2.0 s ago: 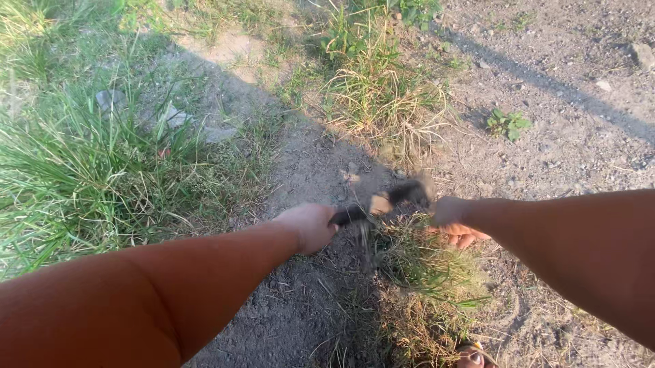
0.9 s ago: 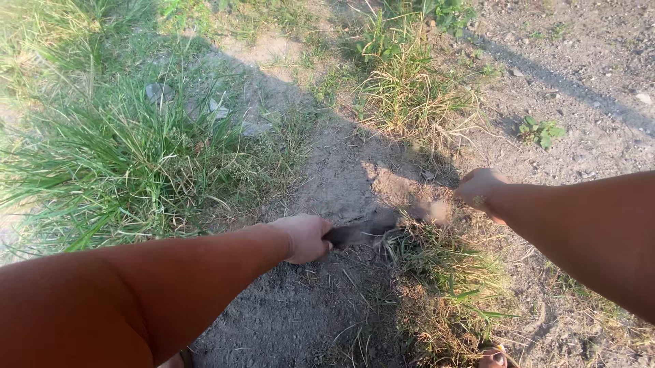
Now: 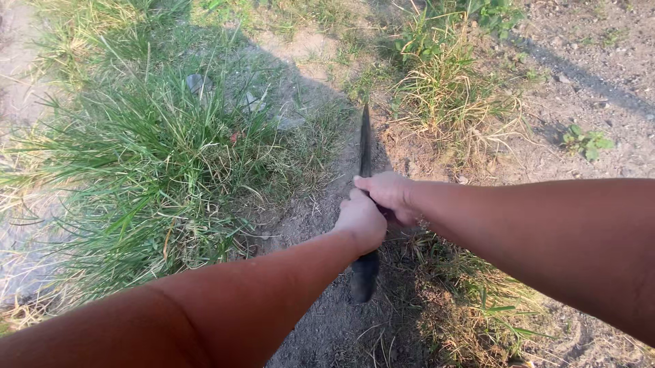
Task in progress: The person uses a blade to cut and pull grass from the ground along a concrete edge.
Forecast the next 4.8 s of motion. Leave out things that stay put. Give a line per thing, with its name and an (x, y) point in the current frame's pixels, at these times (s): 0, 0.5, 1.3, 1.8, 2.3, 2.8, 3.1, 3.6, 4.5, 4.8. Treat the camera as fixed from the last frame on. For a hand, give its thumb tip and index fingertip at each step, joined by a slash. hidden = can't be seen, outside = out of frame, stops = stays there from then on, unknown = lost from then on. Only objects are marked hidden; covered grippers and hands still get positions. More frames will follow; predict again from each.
machete with black wrapped handle: (365, 194) (415, 209) (408, 231) (416, 202) (413, 213) (377, 247) (400, 218) (402, 215) (398, 212) (392, 220)
left hand: (372, 209)/(361, 201) (344, 197)/(357, 168) (318, 165)/(306, 159) (321, 160)/(315, 152) (311, 160)/(310, 157) (305, 158)/(302, 156) (305, 157)/(301, 151) (310, 155)/(316, 144) (306, 150)/(303, 148) (306, 150)/(303, 149)
right hand: (356, 178)/(352, 197) (404, 209)/(405, 170) (399, 226)/(395, 186) (406, 199)/(420, 165) (395, 218)/(407, 180) (364, 250)/(360, 210) (381, 218)/(391, 180) (386, 211)/(398, 176) (384, 208)/(391, 171) (376, 214)/(378, 181)

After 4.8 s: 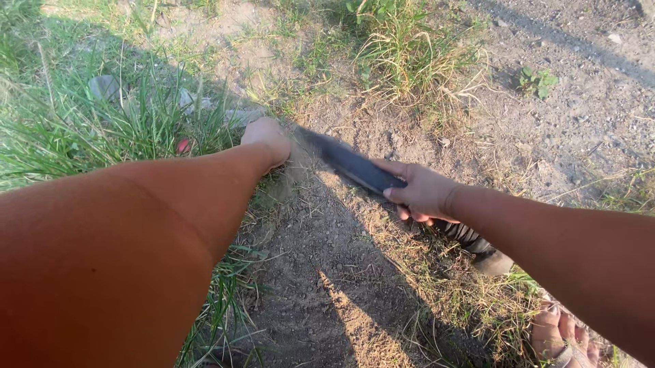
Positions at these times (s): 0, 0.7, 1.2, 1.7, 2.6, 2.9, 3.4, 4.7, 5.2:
machete with black wrapped handle: (399, 192) (392, 198) (396, 207) (405, 192) (415, 204) (422, 205) (417, 211) (414, 233) (396, 195)
left hand: (284, 138)/(280, 138) (275, 171)/(268, 169) (299, 137)/(295, 127) (276, 163)/(275, 158) (313, 193)/(330, 179) (292, 181)/(292, 170) (281, 176)/(286, 177) (258, 167)/(258, 166) (272, 198)/(278, 181)
right hand: (383, 190)/(375, 155) (376, 204)/(361, 166) (381, 214)/(367, 175) (386, 191)/(387, 153) (400, 207)/(394, 168) (406, 209)/(400, 167) (402, 223)/(395, 178) (398, 240)/(373, 201) (379, 197)/(369, 158)

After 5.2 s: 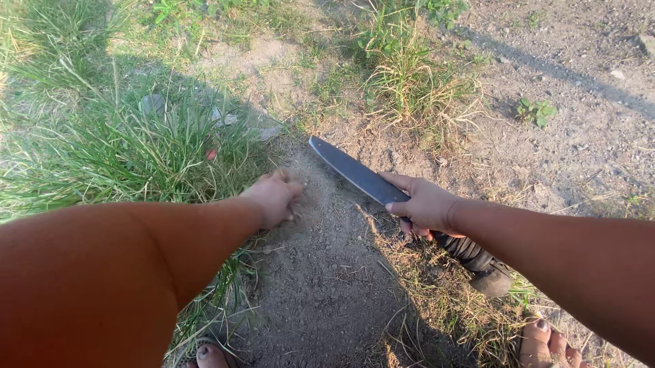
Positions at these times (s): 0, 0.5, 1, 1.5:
machete with black wrapped handle: (404, 208) (407, 219) (403, 197) (398, 245)
left hand: (290, 206)/(297, 191) (275, 197)/(276, 181) (279, 202)/(272, 192) (278, 205)/(269, 195)
right hand: (387, 208)/(381, 173) (390, 223)/(374, 186) (386, 208)/(381, 165) (382, 239)/(360, 200)

